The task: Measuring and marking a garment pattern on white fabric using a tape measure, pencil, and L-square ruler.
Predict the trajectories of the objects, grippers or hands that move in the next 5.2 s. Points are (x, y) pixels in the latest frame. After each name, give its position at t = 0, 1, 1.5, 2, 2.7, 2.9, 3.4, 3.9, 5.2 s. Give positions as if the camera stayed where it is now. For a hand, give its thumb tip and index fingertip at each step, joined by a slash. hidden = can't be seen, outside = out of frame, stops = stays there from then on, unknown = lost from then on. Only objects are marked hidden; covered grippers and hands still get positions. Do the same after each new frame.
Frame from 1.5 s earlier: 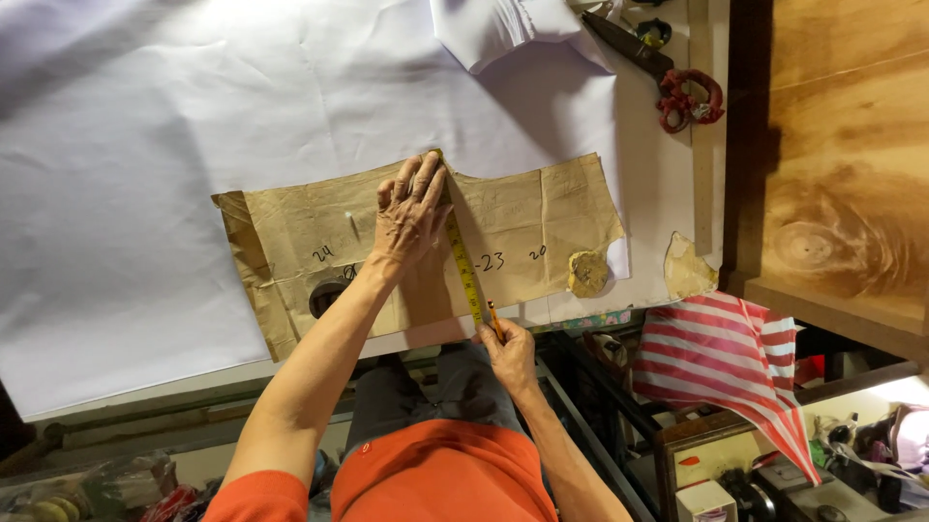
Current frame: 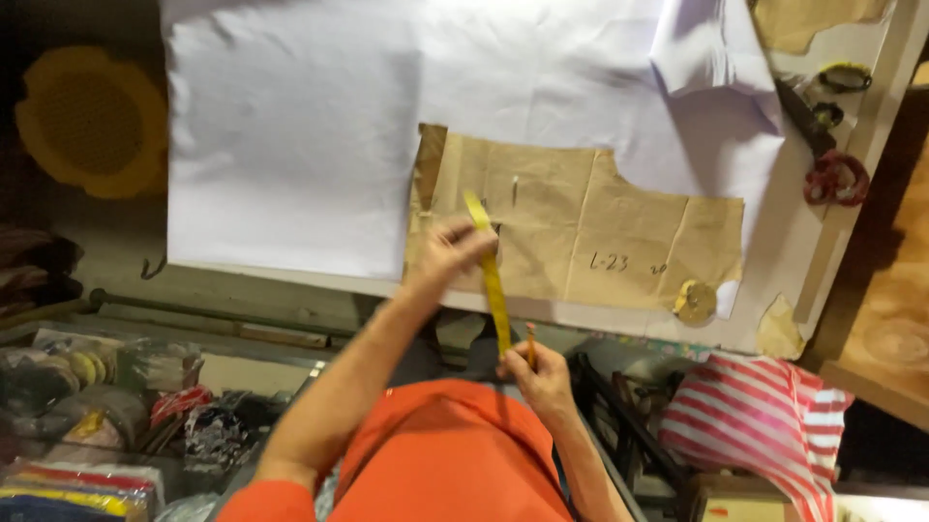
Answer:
yellow tape measure: (493, 290) (451, 241) (471, 320) (367, 283) (396, 292) (438, 317) (519, 372) (522, 375) (554, 330)
orange pencil: (531, 348) (527, 326) (501, 343) (564, 364) (562, 338) (541, 349) (586, 366) (573, 362) (845, 391)
left hand: (496, 237)/(496, 235) (437, 271)/(447, 264) (468, 292)/(479, 299) (204, 164)/(218, 170) (241, 213)/(226, 189) (365, 272)/(379, 251) (485, 366)/(473, 372) (492, 376)/(489, 380) (362, 280)/(363, 286)
right hand: (509, 351)/(504, 361) (499, 335)/(498, 333) (471, 376)/(464, 367) (537, 402)/(539, 394) (539, 372)/(544, 374) (522, 384)/(533, 391) (568, 399)/(573, 409) (545, 398)/(558, 400) (753, 387)/(757, 387)

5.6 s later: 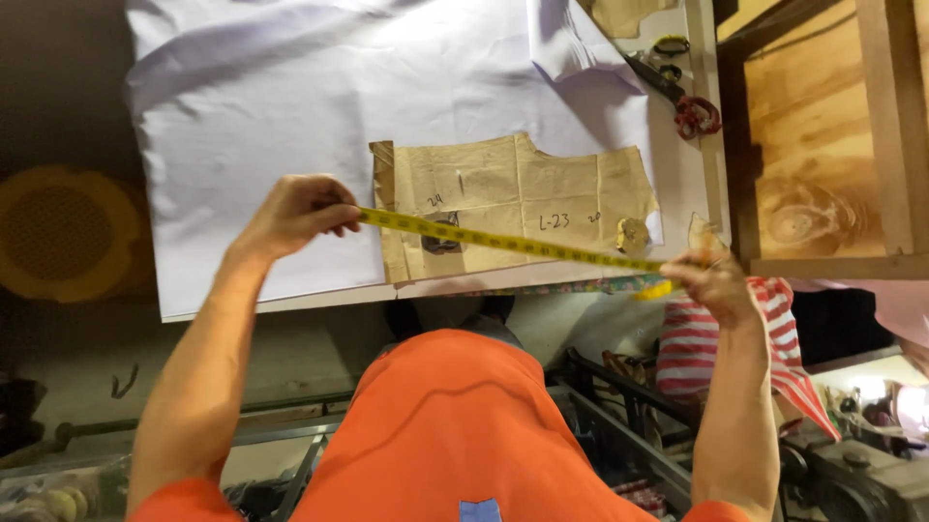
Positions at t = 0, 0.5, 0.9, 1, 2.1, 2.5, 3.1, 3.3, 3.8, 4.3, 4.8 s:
yellow tape measure: (505, 242) (477, 274) (462, 272) (463, 271) (457, 210) (462, 237) (459, 238) (438, 219) (426, 220) (419, 221) (409, 220)
orange pencil: (637, 219) (505, 222) (506, 213) (510, 206) (509, 226) (496, 234) (498, 242) (498, 240) (505, 242) (503, 244) (470, 244)
left hand: (359, 213)/(359, 213) (476, 238)/(478, 233) (470, 215)/(469, 223) (464, 208)/(471, 218) (439, 192)/(447, 200) (450, 230)/(459, 233) (455, 219)/(452, 223) (471, 233)/(469, 232) (444, 224)/(449, 219) (441, 227)/(446, 224) (423, 205)/(421, 220)
right hand: (664, 275)/(668, 273) (472, 256)/(477, 251) (461, 236)/(473, 229) (465, 230)/(477, 224) (457, 246)/(471, 257) (454, 265)/(466, 268) (471, 272)/(486, 280) (475, 269)/(488, 274) (473, 268)/(479, 260) (464, 267)/(469, 250) (450, 256)/(454, 259)

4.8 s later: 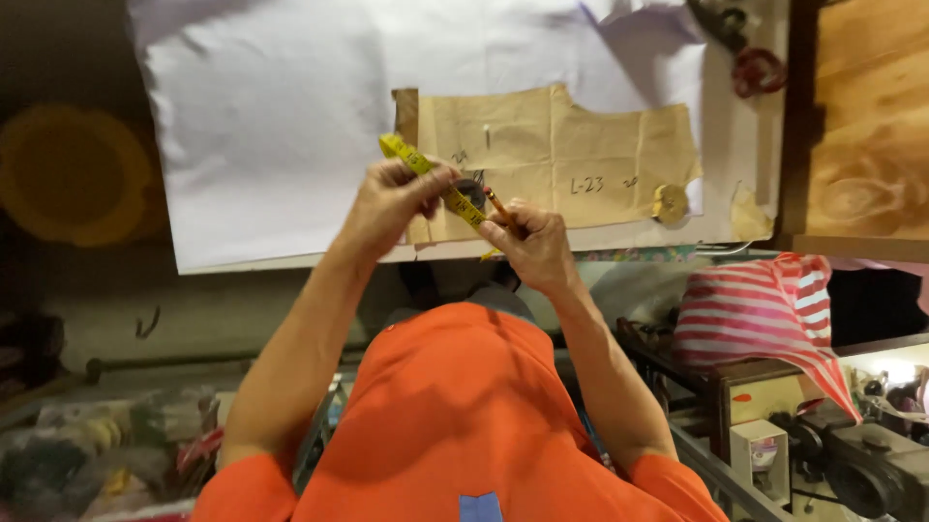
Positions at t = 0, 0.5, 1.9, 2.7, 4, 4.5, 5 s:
yellow tape measure: (438, 183) (411, 178) (400, 185) (398, 185) (393, 179) (398, 173) (427, 178)
orange pencil: (502, 210) (449, 233) (428, 231) (456, 257) (443, 94) (436, 135) (429, 122)
left hand: (456, 167)/(452, 183) (403, 117)/(400, 113) (387, 120)/(382, 114) (382, 150)/(387, 112) (381, 133)/(389, 110) (388, 130)/(398, 129) (447, 229)/(448, 228)
right hand: (480, 223)/(484, 227) (428, 243)/(432, 253) (412, 242)/(411, 251) (446, 229)/(434, 244) (410, 93)/(416, 95) (420, 139)/(409, 165) (405, 134)/(399, 156)

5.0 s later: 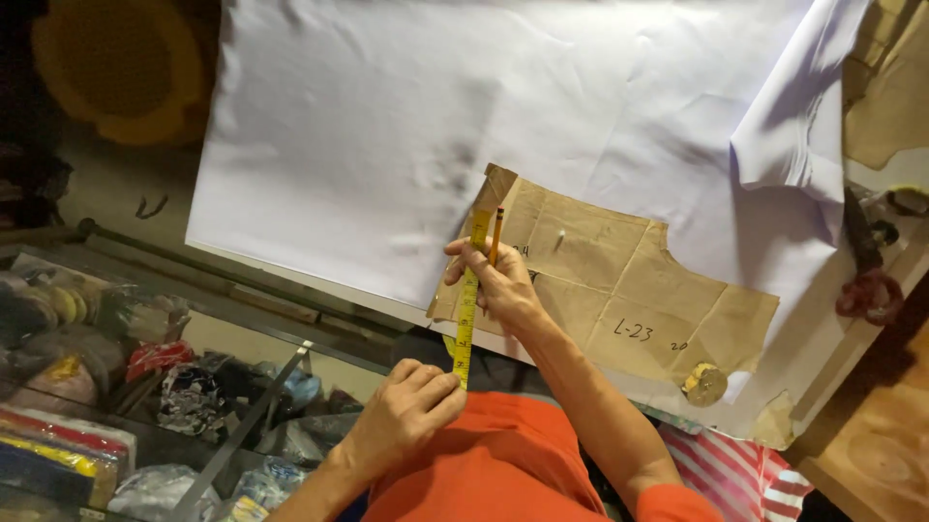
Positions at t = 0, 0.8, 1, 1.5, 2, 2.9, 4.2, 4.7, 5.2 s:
yellow tape measure: (466, 312) (450, 248) (446, 240) (440, 230) (439, 226) (437, 220) stops
orange pencil: (496, 238) (482, 228) (482, 215) (474, 205) (496, 189) (517, 167) (519, 166) (524, 170) (527, 169)
left hand: (460, 394)/(462, 391) (455, 180)/(453, 167) (444, 171)/(443, 157) (456, 182)/(456, 159) (455, 177)/(458, 157) (454, 169)/(463, 150) (454, 167)/(467, 150) (458, 168)/(466, 149) (461, 164)/(464, 145)
right hand: (465, 244)/(448, 256) (455, 225)/(451, 234) (451, 214)/(445, 223) (445, 204)/(441, 212) (473, 187)/(470, 169) (487, 148)/(493, 151) (488, 148)/(491, 147) (493, 150)/(496, 149) (496, 151)/(499, 150)

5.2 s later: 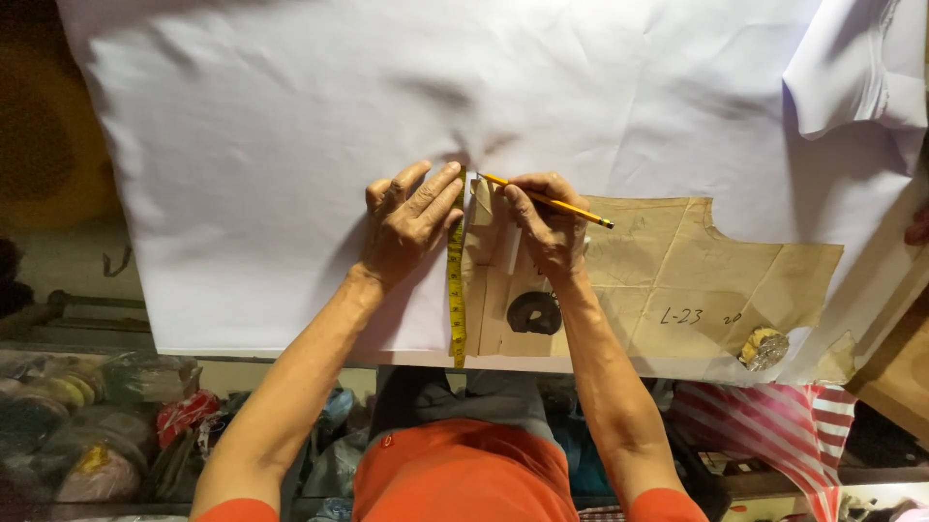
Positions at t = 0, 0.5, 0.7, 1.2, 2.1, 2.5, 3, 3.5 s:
orange pencil: (547, 200) (548, 200) (548, 200) (538, 192) (580, 199) (594, 234) (585, 217) (545, 184)
left hand: (463, 209)/(461, 183) (465, 207)/(463, 181) (464, 204)/(464, 179) (464, 201)/(470, 178) (461, 185)/(468, 170) (468, 171)/(460, 180) (467, 162)/(455, 147) (457, 161)/(456, 138)
right hand: (504, 185)/(506, 181) (502, 185)/(505, 180) (504, 183)/(507, 178) (496, 178)/(499, 174) (531, 183)/(534, 182) (550, 215)/(553, 213) (544, 199)/(544, 197) (505, 166)/(503, 164)

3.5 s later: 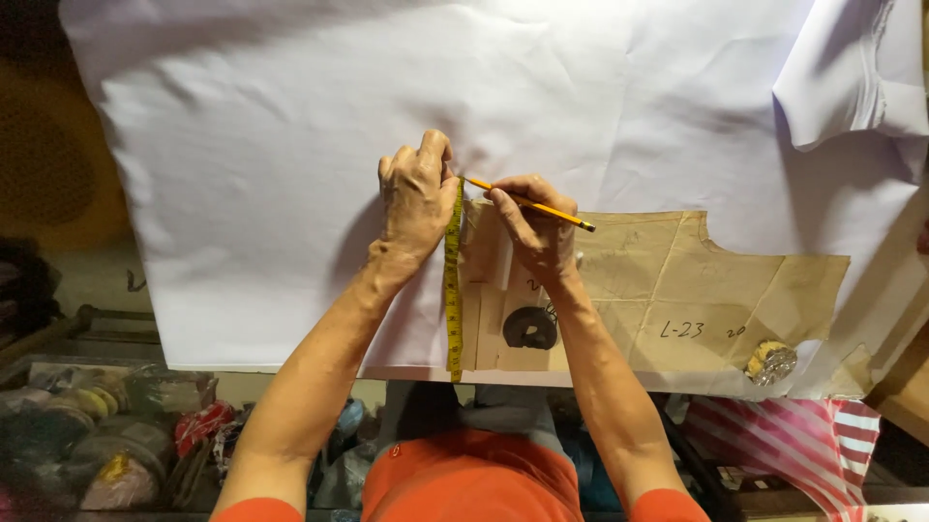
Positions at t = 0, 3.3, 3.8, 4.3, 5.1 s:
yellow tape measure: (453, 284) (455, 384) stops
orange pencil: (531, 204) hidden hidden hidden outside
metal L-square ruler: (903, 304) (903, 304) (903, 304) (903, 304) outside

